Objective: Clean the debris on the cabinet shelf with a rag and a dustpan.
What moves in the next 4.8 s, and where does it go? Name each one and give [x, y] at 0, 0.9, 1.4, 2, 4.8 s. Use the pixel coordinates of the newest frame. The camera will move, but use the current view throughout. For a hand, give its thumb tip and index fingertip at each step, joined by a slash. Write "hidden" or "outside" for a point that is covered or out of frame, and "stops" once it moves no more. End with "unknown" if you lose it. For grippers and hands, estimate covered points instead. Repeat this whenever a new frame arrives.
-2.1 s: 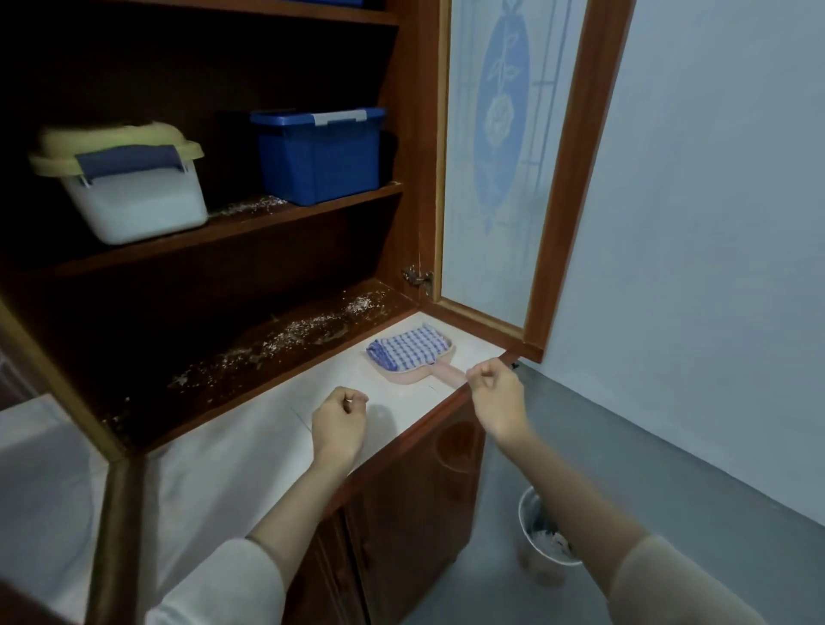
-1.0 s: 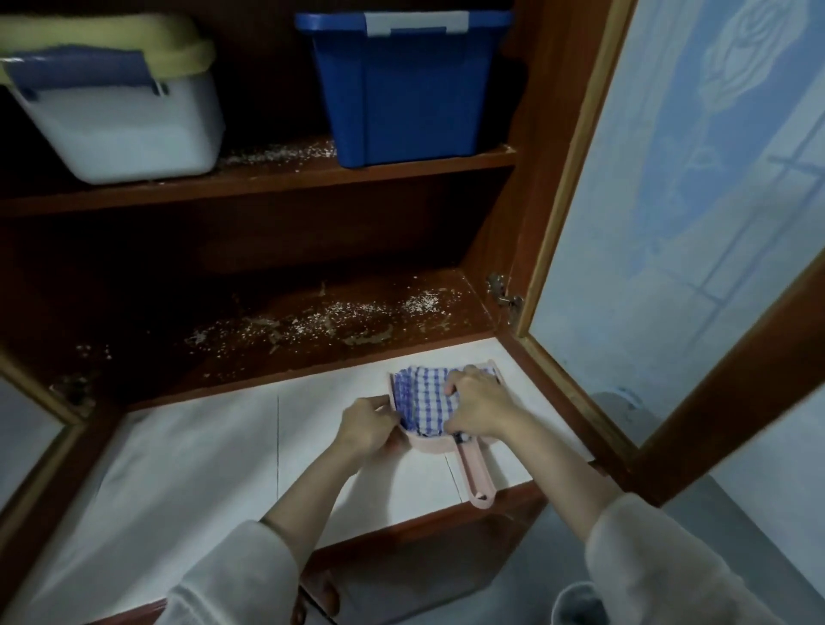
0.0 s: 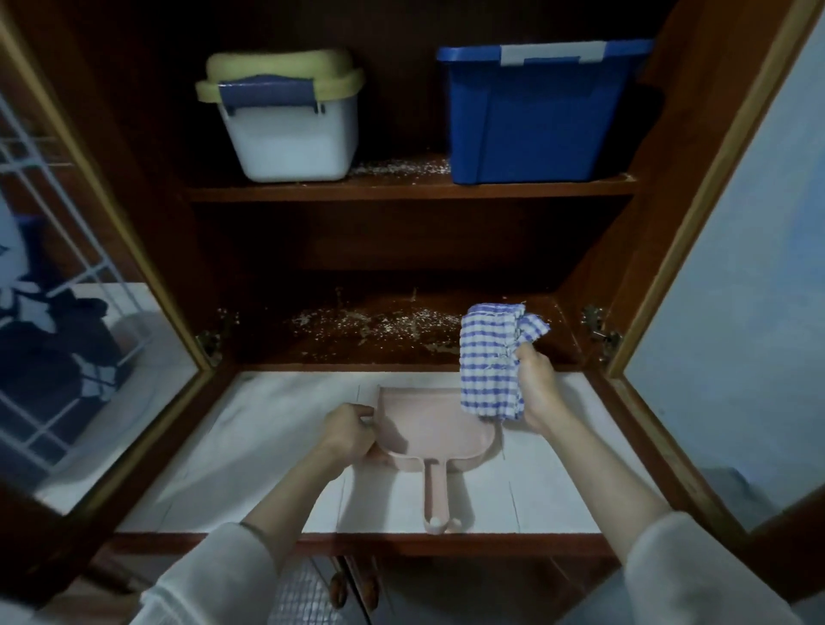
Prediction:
blue and white checkered rag: [496, 358] [471, 328] [521, 296] [535, 307] [466, 303]
pink plastic dustpan: [434, 429] [415, 412] stops
left hand: [366, 426]/[370, 408] [355, 397]/[356, 403] [421, 355]/[414, 323] [481, 391]/[462, 352] [460, 369]/[446, 332]
right hand: [518, 346]/[496, 351] [461, 335]/[469, 321] [521, 298]/[519, 301] [541, 331]/[541, 331] [477, 317]/[472, 303]

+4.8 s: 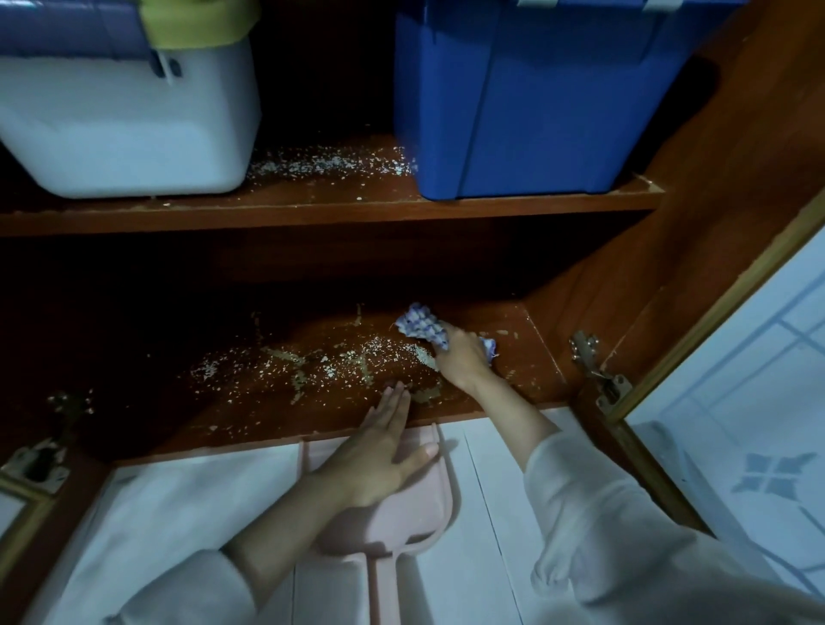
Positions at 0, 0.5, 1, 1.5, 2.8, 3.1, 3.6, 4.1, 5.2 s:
blue and white checkered rag: [428, 330] [457, 309] [504, 319] [413, 335] [416, 318] [312, 331] [174, 388] [184, 377] [254, 381]
left hand: [435, 440]/[409, 381] [426, 464]/[376, 397] [429, 471]/[375, 397] [430, 475]/[375, 400] [294, 428]/[310, 423] [241, 439]/[237, 395] [176, 507]/[148, 450] [177, 487]/[147, 441] [197, 483]/[183, 427]
right hand: [441, 346]/[433, 325] [478, 337]/[474, 293] [505, 344]/[514, 317] [426, 351]/[418, 329] [440, 342]/[421, 333] [348, 339]/[310, 300] [206, 384]/[132, 356] [179, 410]/[130, 387] [290, 384]/[228, 376]

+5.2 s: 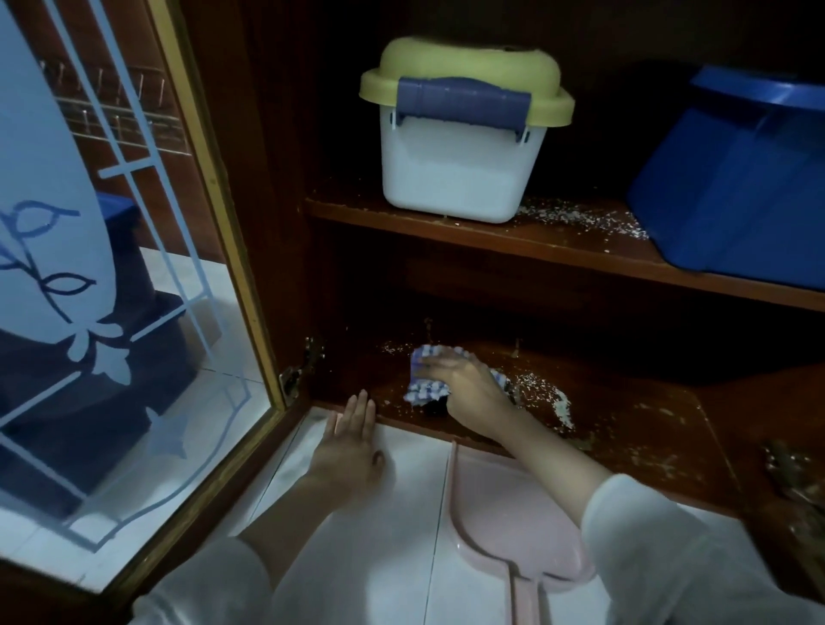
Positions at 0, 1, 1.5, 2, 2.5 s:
blue and white checkered rag: [432, 375] [438, 357] [464, 368] [408, 347] [458, 362]
left hand: [381, 440]/[367, 392] [382, 438]/[368, 391] [389, 435]/[379, 387] [402, 443]/[395, 389] [392, 444]/[394, 390]
right hand: [460, 387]/[412, 364] [435, 373]/[406, 350] [483, 379]/[449, 346] [420, 346]/[397, 321] [468, 367]/[446, 342]

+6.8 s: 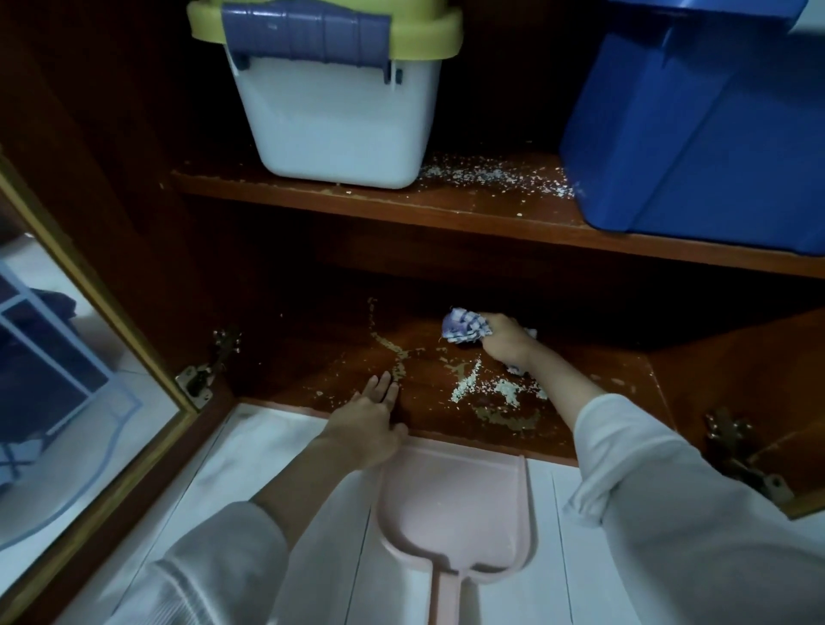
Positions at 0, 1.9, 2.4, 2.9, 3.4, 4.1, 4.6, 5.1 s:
blue and white checkered rag: [469, 327] hidden [494, 364] [514, 354] [522, 332] [548, 338] [520, 341] [488, 348]
pink plastic dustpan: [454, 513] [454, 513] [439, 514] [425, 516] [425, 511] [436, 502] [442, 493] [443, 498]

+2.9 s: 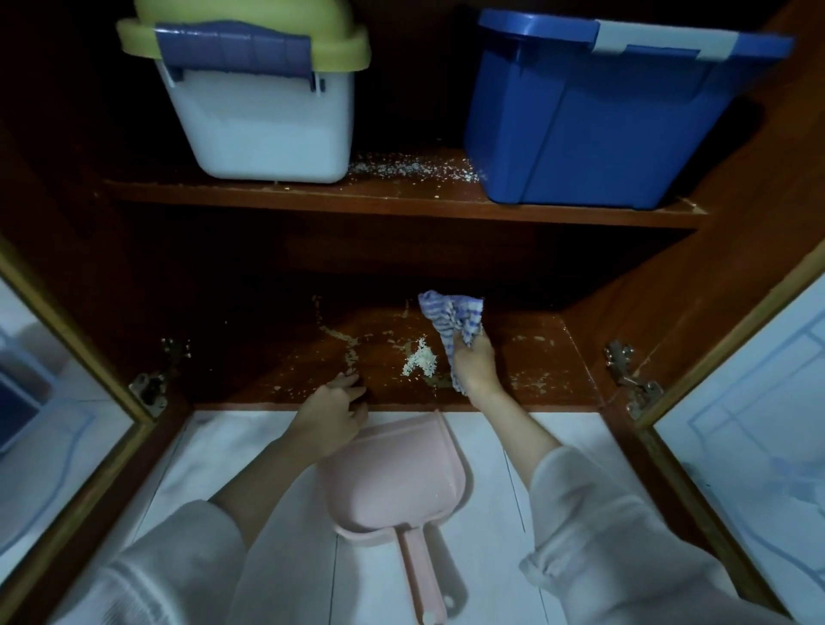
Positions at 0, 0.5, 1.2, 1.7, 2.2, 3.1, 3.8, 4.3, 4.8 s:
blue and white checkered rag: [452, 325] [457, 304] [479, 307] [456, 315] [430, 325] [418, 333] [401, 370] [396, 367] [403, 352]
pink plastic dustpan: [393, 478] [393, 473] [402, 463] [406, 457] stops
left hand: [364, 399]/[364, 377] [338, 445]/[323, 491] [426, 516]/[435, 542] [429, 510]/[433, 523] [414, 501]/[431, 542] [403, 478]/[430, 528] [414, 518]/[432, 528] [414, 519]/[432, 527] [415, 524]/[432, 539]
right hand: [455, 334]/[452, 318] [463, 319]/[457, 300] [484, 329]/[476, 307] [464, 330]/[459, 318] [432, 335]/[431, 342] [421, 346]/[420, 354] [402, 372]/[394, 376] [400, 381]/[396, 385] [407, 366]/[407, 369]

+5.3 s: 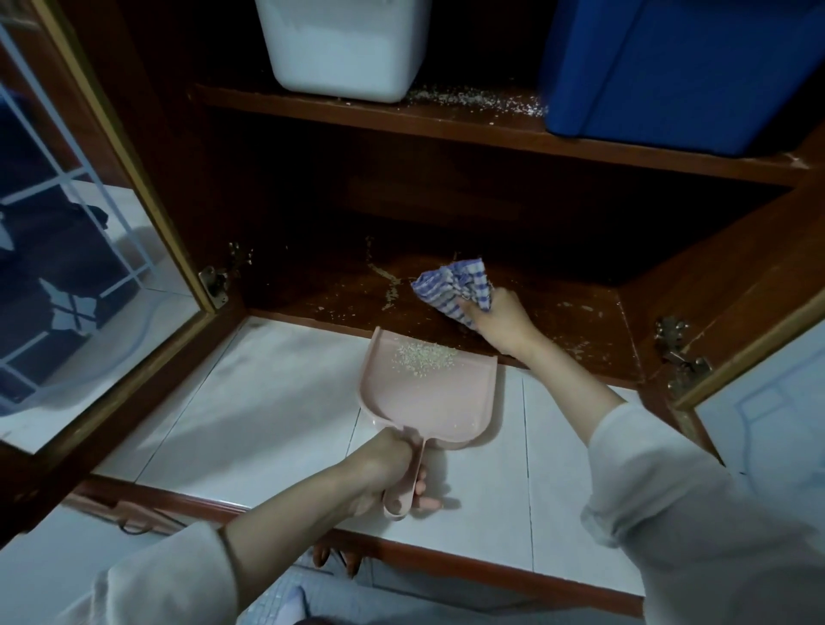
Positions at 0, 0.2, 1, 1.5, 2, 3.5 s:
blue and white checkered rag: [454, 289] [432, 314] [450, 290] [428, 319] [432, 300] [415, 262]
pink plastic dustpan: [428, 390] [425, 386] [426, 386] [424, 388] [431, 392] [379, 383]
left hand: [408, 439]/[422, 463] [411, 429]/[421, 460] [416, 432]/[427, 450] [413, 431]/[429, 449] [423, 431]/[435, 459] [365, 419]/[374, 443]
right hand: [459, 296]/[456, 303] [440, 325]/[454, 343] [451, 299]/[457, 314] [438, 332]/[451, 346] [440, 310]/[446, 321] [411, 255]/[415, 275]

